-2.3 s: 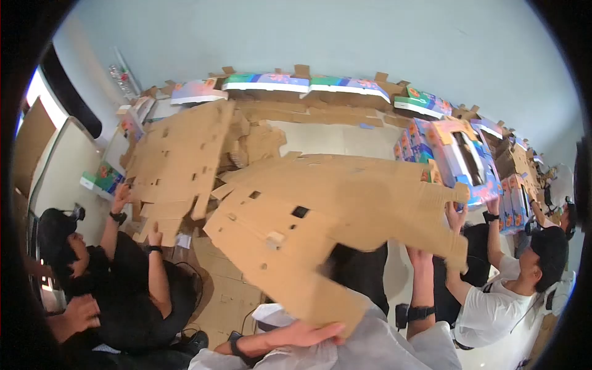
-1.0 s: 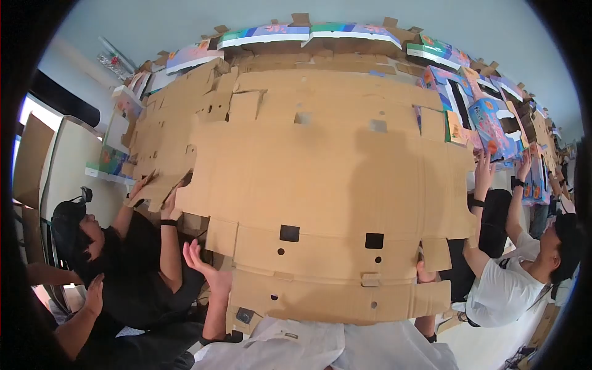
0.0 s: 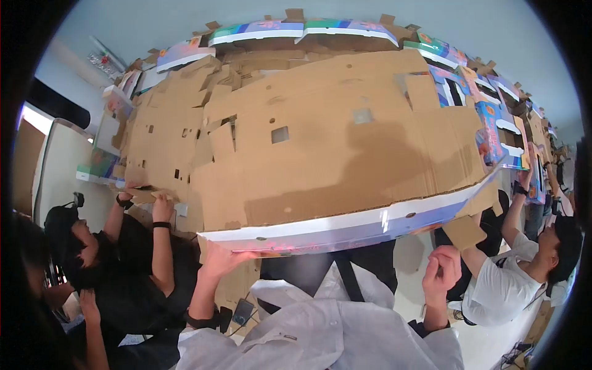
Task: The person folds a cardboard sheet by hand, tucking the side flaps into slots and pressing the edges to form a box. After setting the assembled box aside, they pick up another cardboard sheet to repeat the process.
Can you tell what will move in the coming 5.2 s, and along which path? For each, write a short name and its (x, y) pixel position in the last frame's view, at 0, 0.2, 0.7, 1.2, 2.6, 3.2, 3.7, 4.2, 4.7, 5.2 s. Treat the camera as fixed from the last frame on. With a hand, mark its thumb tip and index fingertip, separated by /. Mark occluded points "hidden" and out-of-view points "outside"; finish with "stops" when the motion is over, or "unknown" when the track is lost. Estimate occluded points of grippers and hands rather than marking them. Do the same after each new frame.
colorful peach-print cardboard box: (328, 162) (330, 162) (319, 163) (332, 171) (332, 194) (339, 190) (333, 190) (336, 188) (332, 187) (327, 188)
left hand: (261, 262)/(248, 237) (263, 250)/(250, 230) (259, 241)/(224, 210) (280, 256)/(274, 223) (269, 282)/(239, 258) (282, 250)/(272, 222) (284, 234)/(272, 207) (283, 230)/(272, 204) (338, 256)/(329, 215) (343, 257)/(334, 216)
right hand: (428, 257)/(433, 256) (416, 266)/(424, 263) (376, 237)/(402, 189) (374, 255)/(393, 223) (417, 284)/(459, 249) (418, 241)/(420, 225) (407, 225)/(423, 200) (404, 221)/(420, 195) (398, 216)/(400, 189) (374, 112)/(382, 84)

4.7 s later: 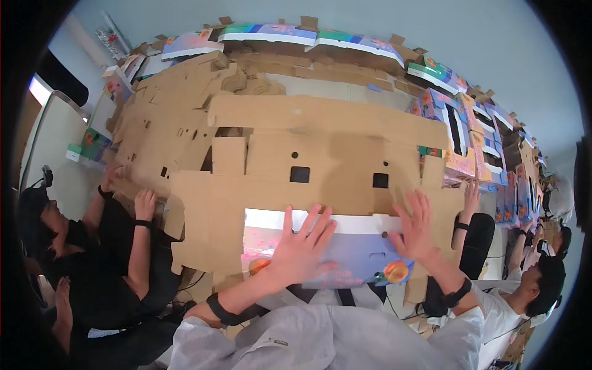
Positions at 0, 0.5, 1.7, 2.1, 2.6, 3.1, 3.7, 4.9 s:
colorful peach-print cardboard box: (333, 196) (329, 197) (339, 232) (331, 229) (329, 255) stops
left hand: (333, 264)/(328, 223) (339, 266)/(333, 225) (230, 235)/(218, 210) (256, 194)/(245, 176) (249, 241)/(235, 236) (250, 251)/(234, 246) (252, 257)/(240, 215) (296, 269)/(288, 231)
right hand: (393, 230)/(397, 204) (380, 128)/(391, 102) (433, 257)/(444, 240) (417, 243)/(425, 242) (405, 269)/(412, 261) (402, 275)/(403, 267) (420, 259)/(413, 259) (386, 267)/(410, 238)

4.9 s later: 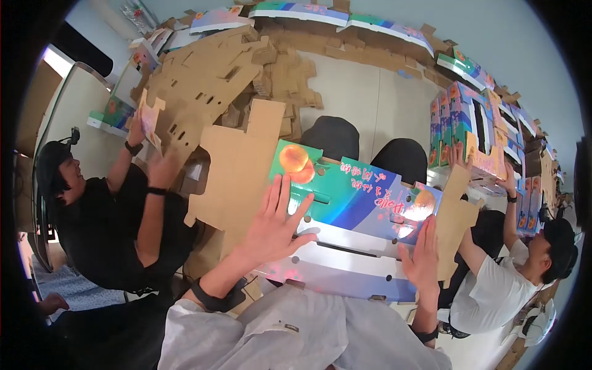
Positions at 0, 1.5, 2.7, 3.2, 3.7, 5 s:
colorful peach-print cardboard box: (347, 229) (333, 222) (342, 224) (329, 228) (332, 230) (343, 233)
left hand: (313, 236)/(310, 197) (221, 248)/(221, 243) (265, 244)/(238, 221) (218, 245)/(239, 229) (216, 235)/(230, 223) (272, 253)/(254, 235)
right hand: (400, 248)/(427, 221) (328, 257)/(340, 222) (310, 110)/(334, 82) (259, 130)/(281, 107) (247, 183)/(264, 169) (280, 184)/(274, 140)

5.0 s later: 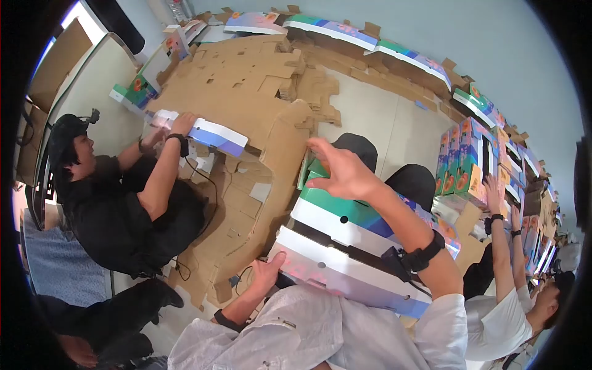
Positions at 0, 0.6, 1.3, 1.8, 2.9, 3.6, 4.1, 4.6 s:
colorful peach-print cardboard box: (356, 240) (357, 238) (360, 236) (372, 242) (382, 241) (388, 230) (386, 221) (375, 226)
left hand: (282, 254)/(266, 234) (281, 252)/(273, 238) (281, 249)/(271, 229) (294, 259)/(290, 249) (336, 192)/(340, 163) (359, 192)/(364, 165) (358, 193)/(369, 160) (344, 250)/(370, 220)
right hand: (309, 186)/(309, 145) (308, 194)/(311, 170) (316, 183)/(324, 154) (369, 230)/(380, 199) (395, 252)/(414, 201) (405, 229)/(419, 189) (417, 219)/(424, 175) (366, 289)/(367, 246)

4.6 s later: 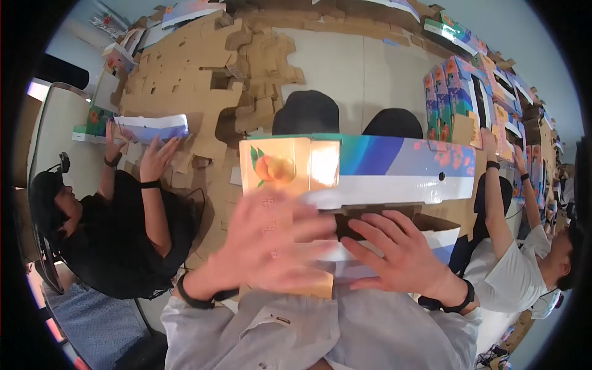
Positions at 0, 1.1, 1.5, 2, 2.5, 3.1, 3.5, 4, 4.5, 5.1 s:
colorful peach-print cardboard box: (356, 213) (358, 195) (359, 192) (331, 198) (339, 198) (346, 217) (352, 218) (342, 216) (343, 220) (344, 221)
left hand: (316, 263)/(334, 236) (324, 279)/(337, 238) (329, 268)/(345, 235) (270, 259)/(277, 214) (296, 268)/(304, 221) (317, 204)/(319, 130) (309, 203)/(307, 142) (312, 207)/(309, 142) (312, 209)/(306, 143) (316, 201)/(314, 137)
right hand: (358, 284)/(348, 243) (356, 259)/(350, 213) (356, 261)/(345, 222) (440, 256)/(454, 234) (456, 221)/(470, 207) (450, 209)/(469, 169) (474, 161)/(469, 163) (443, 178)/(444, 165) (454, 186)/(460, 174) (422, 259)/(421, 248)

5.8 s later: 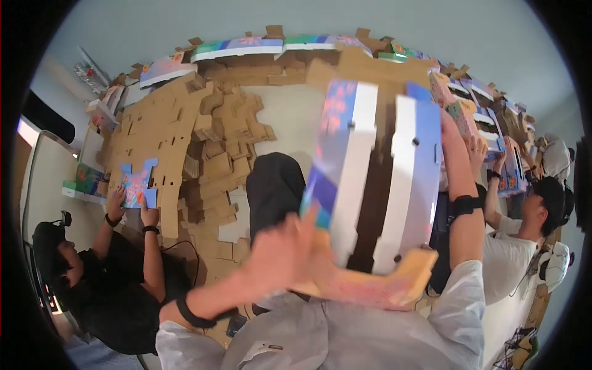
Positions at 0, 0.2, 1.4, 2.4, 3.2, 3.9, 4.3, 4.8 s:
colorful peach-print cardboard box: (375, 190) (365, 192) (334, 212) (329, 218) stops
left hand: (323, 257)/(305, 206) (313, 287)/(297, 238) (271, 108)/(284, 119) (249, 123)/(272, 122) (284, 129)/(279, 125) (302, 135)/(287, 122) stops
right hand: (424, 99)/(415, 101) (404, 102)/(398, 97) (368, 118)/(359, 117) (381, 121)/(363, 118) (378, 132)/(368, 124) (371, 137)/(372, 125) (369, 137)/(370, 127) (375, 134)/(375, 121)

